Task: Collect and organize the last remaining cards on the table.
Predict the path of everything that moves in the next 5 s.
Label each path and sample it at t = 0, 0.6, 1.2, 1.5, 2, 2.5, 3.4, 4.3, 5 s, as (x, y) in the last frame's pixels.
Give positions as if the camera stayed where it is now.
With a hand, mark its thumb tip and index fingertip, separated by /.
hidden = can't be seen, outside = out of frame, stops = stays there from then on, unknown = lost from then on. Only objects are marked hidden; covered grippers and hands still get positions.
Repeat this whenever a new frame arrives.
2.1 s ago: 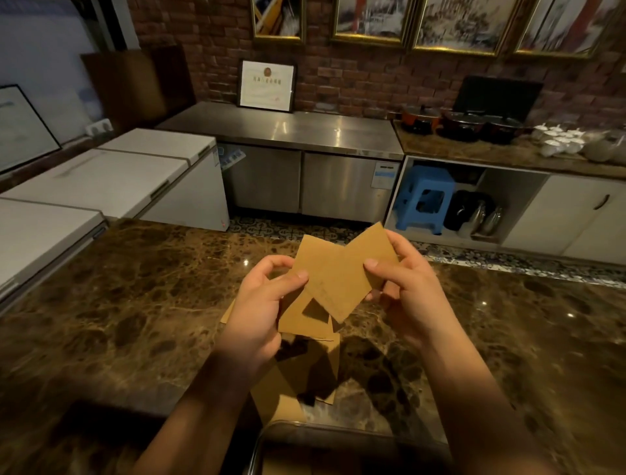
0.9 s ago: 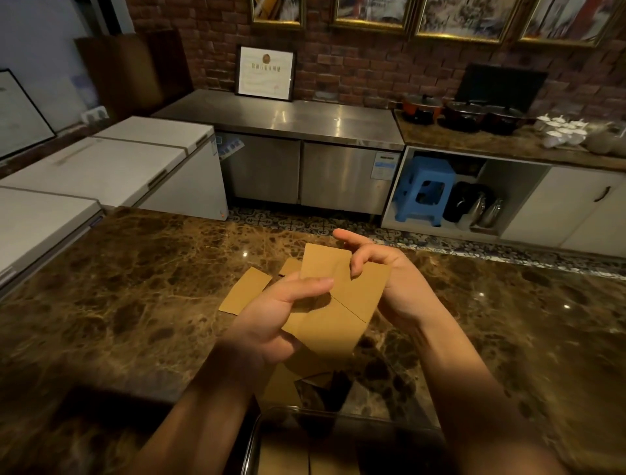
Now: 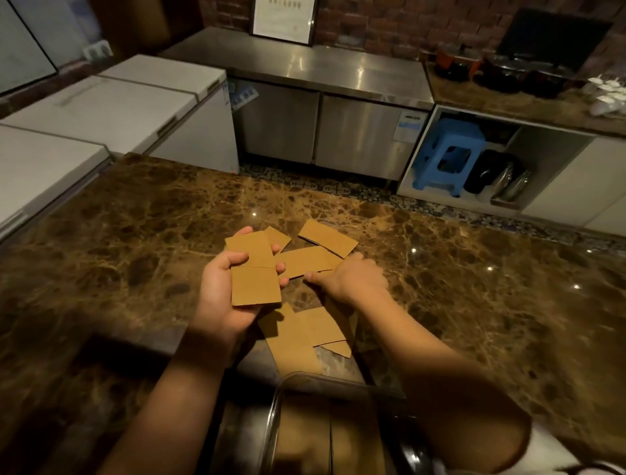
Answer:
stack of brown cards: (253, 268) (250, 270) (278, 265) (291, 261) (302, 277) (208, 304) (208, 290) (326, 292) (341, 275)
brown cardboard card: hidden (389, 275) (363, 267) (374, 255) (335, 283) hidden hidden hidden hidden
brown cardboard card: (329, 238) (329, 238) (344, 232) (335, 249) hidden hidden hidden hidden hidden
brown cardboard card: (305, 261) (305, 261) (305, 261) (303, 264) (299, 268) (296, 272) (257, 263) (401, 243) hidden
brown cardboard card: (277, 239) (277, 239) (277, 239) (277, 239) (277, 239) (277, 239) (229, 239) hidden hidden
left hand: (247, 255)/(254, 230) (245, 254)/(250, 230) (274, 239)/(284, 224) (299, 236)/(298, 212) (314, 260)/(331, 257) (193, 261)/(212, 253) (194, 253)/(205, 241) (336, 245)/(348, 226) (356, 249)/(354, 193)
right hand: (301, 272)/(360, 260) (381, 266)/(391, 273) (340, 246)/(348, 234) (368, 236)/(356, 233) (321, 264)/(329, 266) (297, 267)/(304, 242) (274, 265)/(267, 241) (444, 238)/(446, 215) (455, 284)/(448, 271)

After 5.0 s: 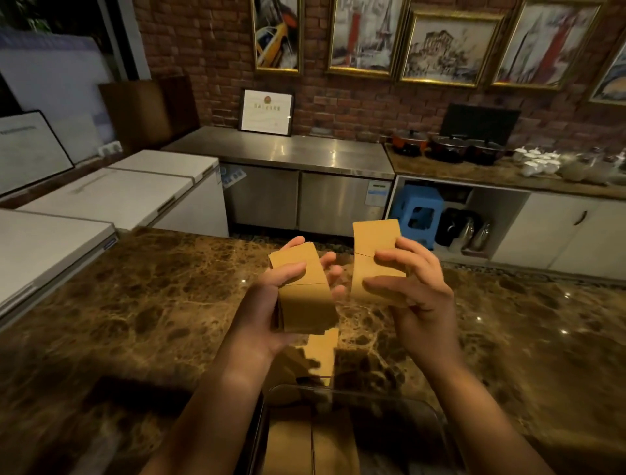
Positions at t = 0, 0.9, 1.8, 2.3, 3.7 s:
stack of brown cards: (304, 288) (243, 336) (264, 304) (283, 273) (275, 310)
brown cardboard card: (324, 348) (323, 342) (341, 285) (355, 253) hidden
brown cardboard card: (303, 363) (303, 363) (330, 294) (310, 265) hidden
left hand: (310, 267)/(310, 236) (239, 300)/(261, 314) (261, 274)/(268, 266) (301, 270)/(287, 230) (277, 295)/(293, 296)
right hand: (376, 286)/(365, 274) (308, 341)/(326, 345) (346, 282)/(338, 278) (363, 257)/(349, 255) (299, 302)/(269, 290)

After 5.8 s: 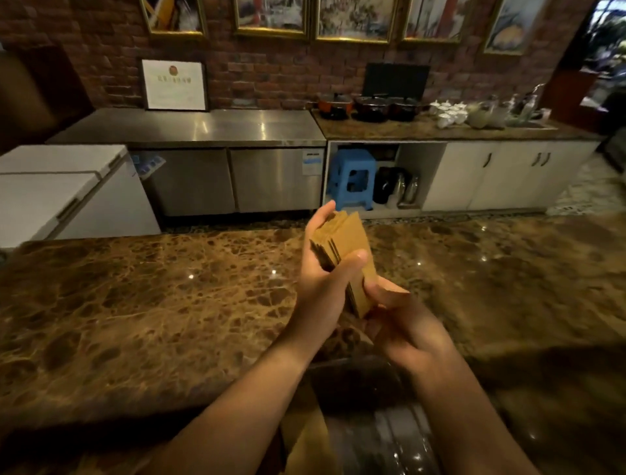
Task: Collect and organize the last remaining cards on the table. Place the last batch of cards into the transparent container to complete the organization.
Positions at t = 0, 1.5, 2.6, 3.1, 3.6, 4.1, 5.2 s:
stack of brown cards: (346, 260) (370, 284) (369, 277) (367, 228) (311, 343) (349, 426) (348, 448)
transparent container: (362, 421) (362, 421) (362, 421) (362, 421) (362, 421) (313, 449) (312, 457)
left hand: (368, 249)/(338, 206) (345, 254)/(353, 250) (359, 256)/(345, 244) (380, 246)/(373, 209) (332, 333)/(319, 295) (236, 433)/(225, 410) (246, 395)/(237, 385)
right hand: (362, 281)/(342, 266) (405, 275)/(390, 268) (366, 297)/(378, 280) (356, 267)/(337, 240) (322, 352)/(325, 310) (362, 425)/(372, 364) (333, 381)/(333, 368)

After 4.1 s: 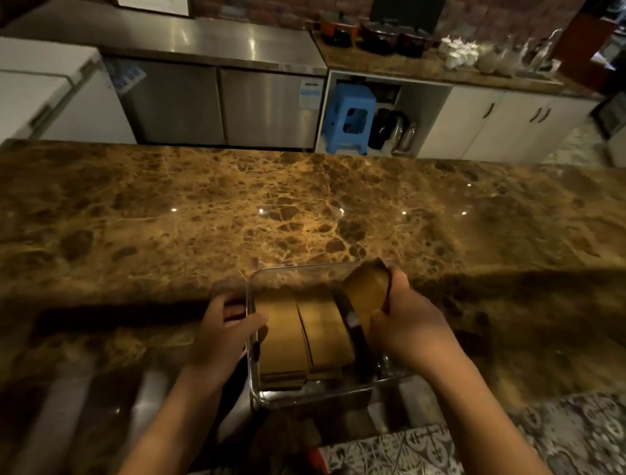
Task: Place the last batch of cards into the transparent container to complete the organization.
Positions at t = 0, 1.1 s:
stack of brown cards: (368, 306) (363, 326)
left hand: (262, 314)/(252, 296) (273, 281)/(265, 273)
right hand: (376, 309)/(386, 264) (352, 274)/(351, 266)

